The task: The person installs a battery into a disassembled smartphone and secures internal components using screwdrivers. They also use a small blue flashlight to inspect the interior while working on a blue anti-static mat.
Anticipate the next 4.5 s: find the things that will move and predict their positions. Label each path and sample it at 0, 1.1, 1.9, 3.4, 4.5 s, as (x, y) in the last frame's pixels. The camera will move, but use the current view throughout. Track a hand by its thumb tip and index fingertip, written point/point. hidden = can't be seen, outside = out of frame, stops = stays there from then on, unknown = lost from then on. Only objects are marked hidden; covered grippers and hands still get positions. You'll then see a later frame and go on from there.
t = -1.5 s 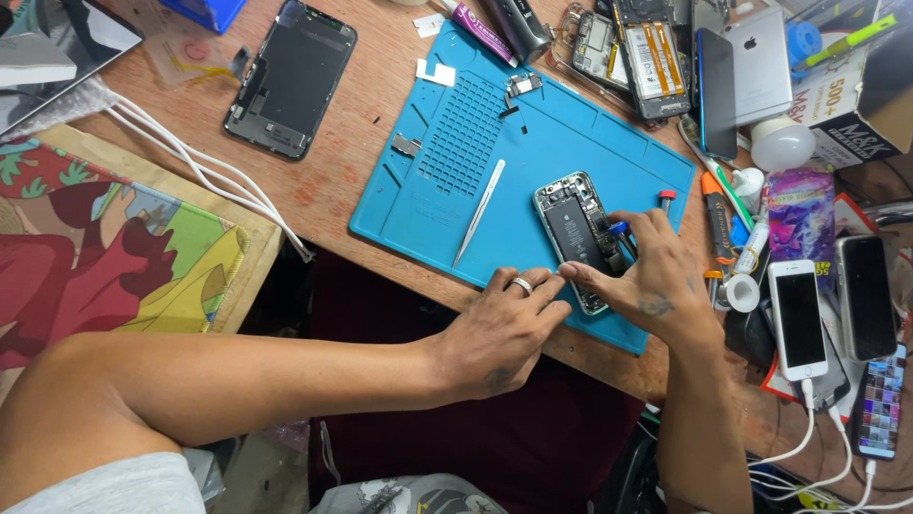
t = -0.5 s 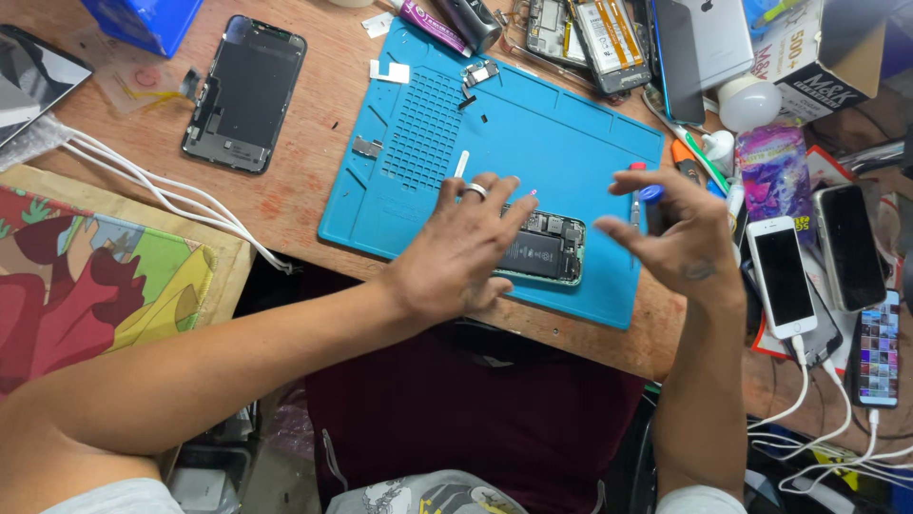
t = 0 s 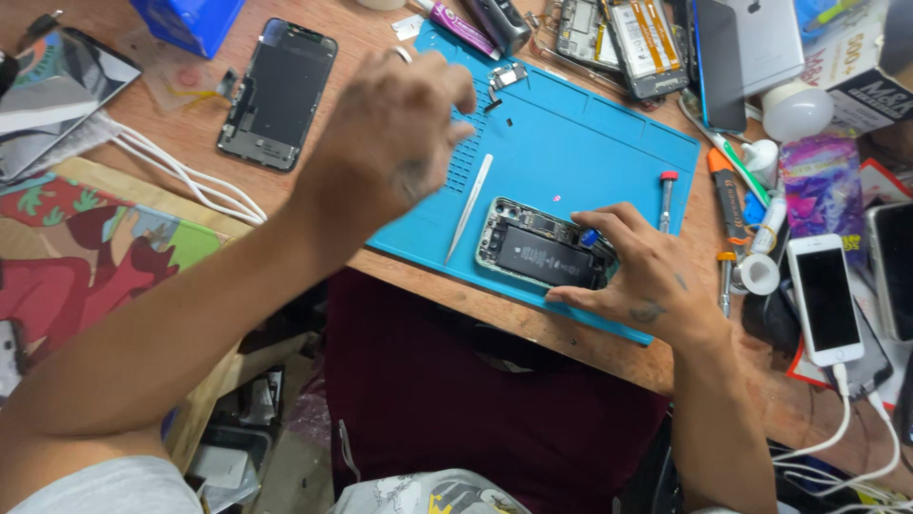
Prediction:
opened smartphone with exposed battery: (548, 251) (535, 254) (520, 257) stops
blue-capped precision screwdriver: (599, 244) (604, 238) (619, 223) (546, 253) (537, 252)
small silver metal bracket: hidden (377, 144) (501, 212) hidden (486, 222)
left hand: (465, 145)/(458, 121) (369, 147)/(367, 138) (473, 191)/(483, 202) (470, 218)/(476, 210) (484, 223)/(478, 217)
right hand: (549, 300)/(578, 218) (557, 266)/(582, 211) (579, 217)/(587, 199) (529, 244)/(524, 223) (524, 246)/(517, 226)

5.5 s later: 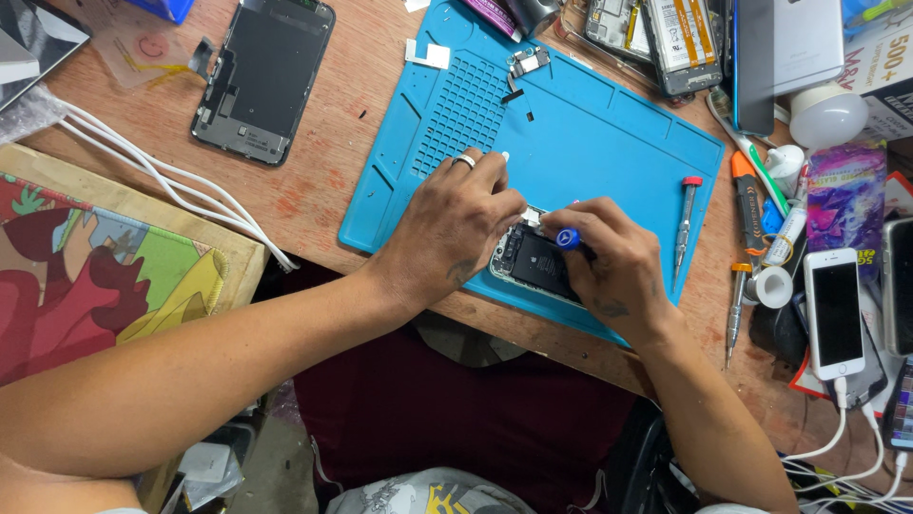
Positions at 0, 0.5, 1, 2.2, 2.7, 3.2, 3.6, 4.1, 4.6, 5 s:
blue-capped precision screwdriver: (579, 247) (623, 255) (585, 253) (564, 251) (565, 253) (567, 254) (569, 253) (569, 252) (572, 248) (575, 246)
left hand: (519, 215)/(508, 217) (510, 216)/(506, 220) (517, 222)/(509, 217) (523, 227)/(514, 220) (510, 217)/(521, 223) (520, 225)/(522, 229) stops
right hand: (568, 241)/(549, 217) (581, 223)/(583, 206) (544, 243)/(553, 219) (548, 239)/(548, 221) (547, 239)/(548, 221) (542, 242)/(546, 226) stops

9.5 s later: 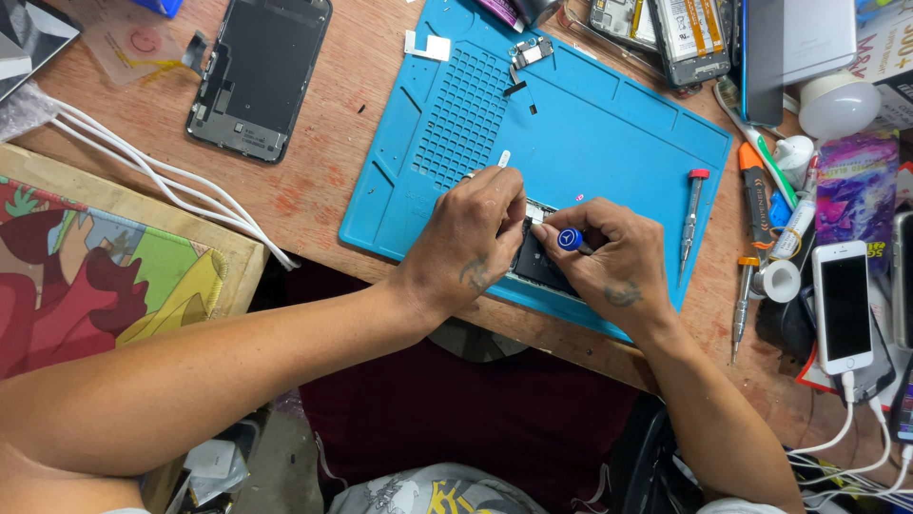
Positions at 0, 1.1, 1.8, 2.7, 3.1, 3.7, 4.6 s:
blue-capped precision screwdriver: (578, 243) (573, 242) (575, 235) (562, 238) (564, 237) (620, 220) (624, 215)
left hand: (523, 216)/(512, 225) (521, 218)/(513, 215) (519, 214)/(504, 212) (507, 211)/(506, 210) (511, 231)/(521, 223) (509, 234)/(512, 223) (495, 233)/(502, 230)
right hand: (540, 231)/(549, 225) (541, 228)/(540, 219) (538, 223)/(554, 215) (543, 233)/(549, 218) (546, 231)/(550, 216) (587, 201)/(591, 195) (596, 201)/(591, 194)

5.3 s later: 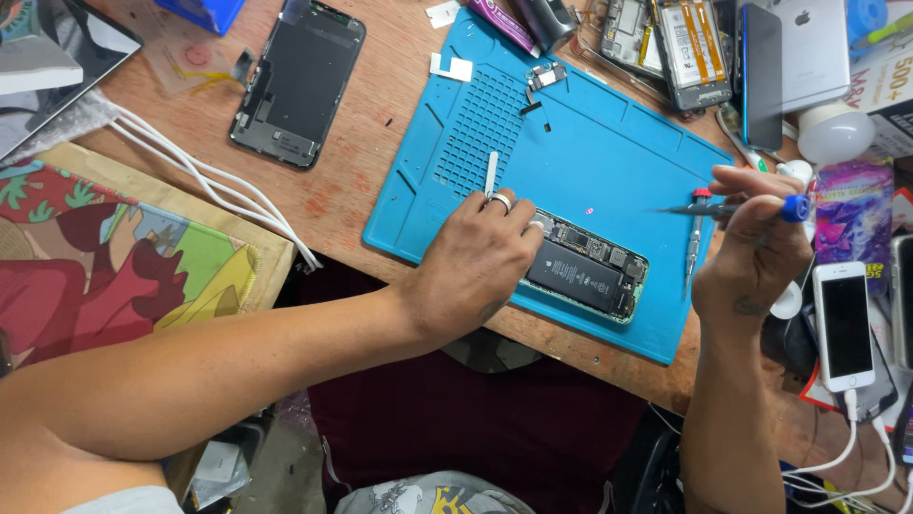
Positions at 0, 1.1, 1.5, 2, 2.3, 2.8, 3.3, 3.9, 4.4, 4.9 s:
blue-capped precision screwdriver: (725, 210) (410, 158) (436, 154) (616, 170) (623, 186) (628, 196) (674, 145) stops
red-capped precision screwdriver: (693, 241) (693, 241) (693, 241) (693, 241) (693, 241) (693, 241) (693, 241) (736, 175) (591, 106) (593, 127)
left hand: (505, 245)/(512, 246) (515, 266)/(508, 254) (513, 263)/(510, 241) (502, 259)/(513, 227) (495, 260)/(511, 231) (490, 261)/(512, 226) (487, 257)/(528, 214) (490, 254)/(523, 219) (495, 260)/(518, 229) (498, 260)/(519, 227)
right hand: (765, 200)/(722, 189) (481, 147)/(502, 136) (505, 144)/(530, 128) (636, 163)/(660, 153) (634, 190)/(646, 182) (623, 211)/(631, 196) (726, 214)/(744, 193) (713, 181)/(722, 168) (568, 117)/(576, 91) (581, 131)/(577, 117)

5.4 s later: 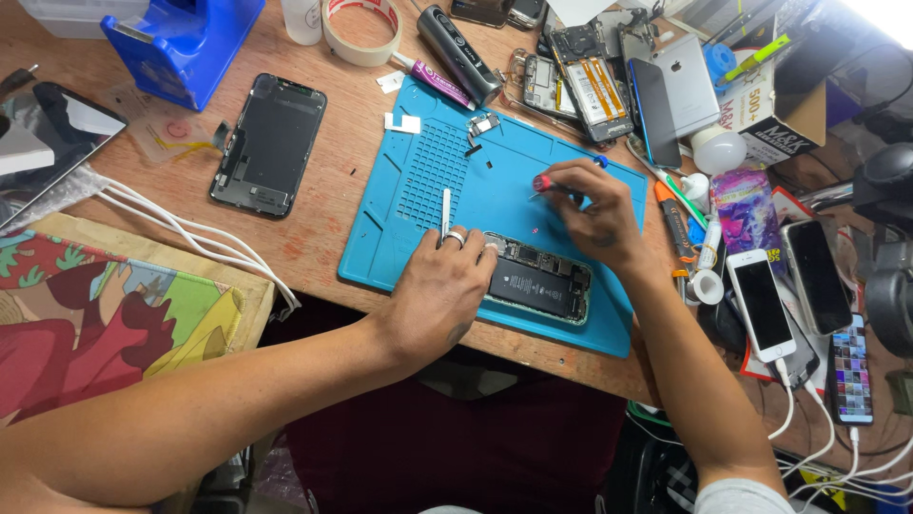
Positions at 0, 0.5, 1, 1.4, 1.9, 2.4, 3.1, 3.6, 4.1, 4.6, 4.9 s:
red-capped precision screwdriver: (559, 188) (580, 210) (650, 174) (655, 193) (622, 205) (616, 208) (602, 225) (568, 247) (566, 247) (572, 239) (576, 227)
right hand: (548, 193)/(543, 183) (567, 220)/(566, 209) (631, 166)/(623, 174) (636, 191)/(669, 182) (607, 200)/(649, 172) (604, 203)/(642, 171) (590, 226)/(633, 192) (553, 253)/(587, 218) (553, 254)/(586, 218) (561, 243)/(596, 204) (565, 230)/(594, 189)

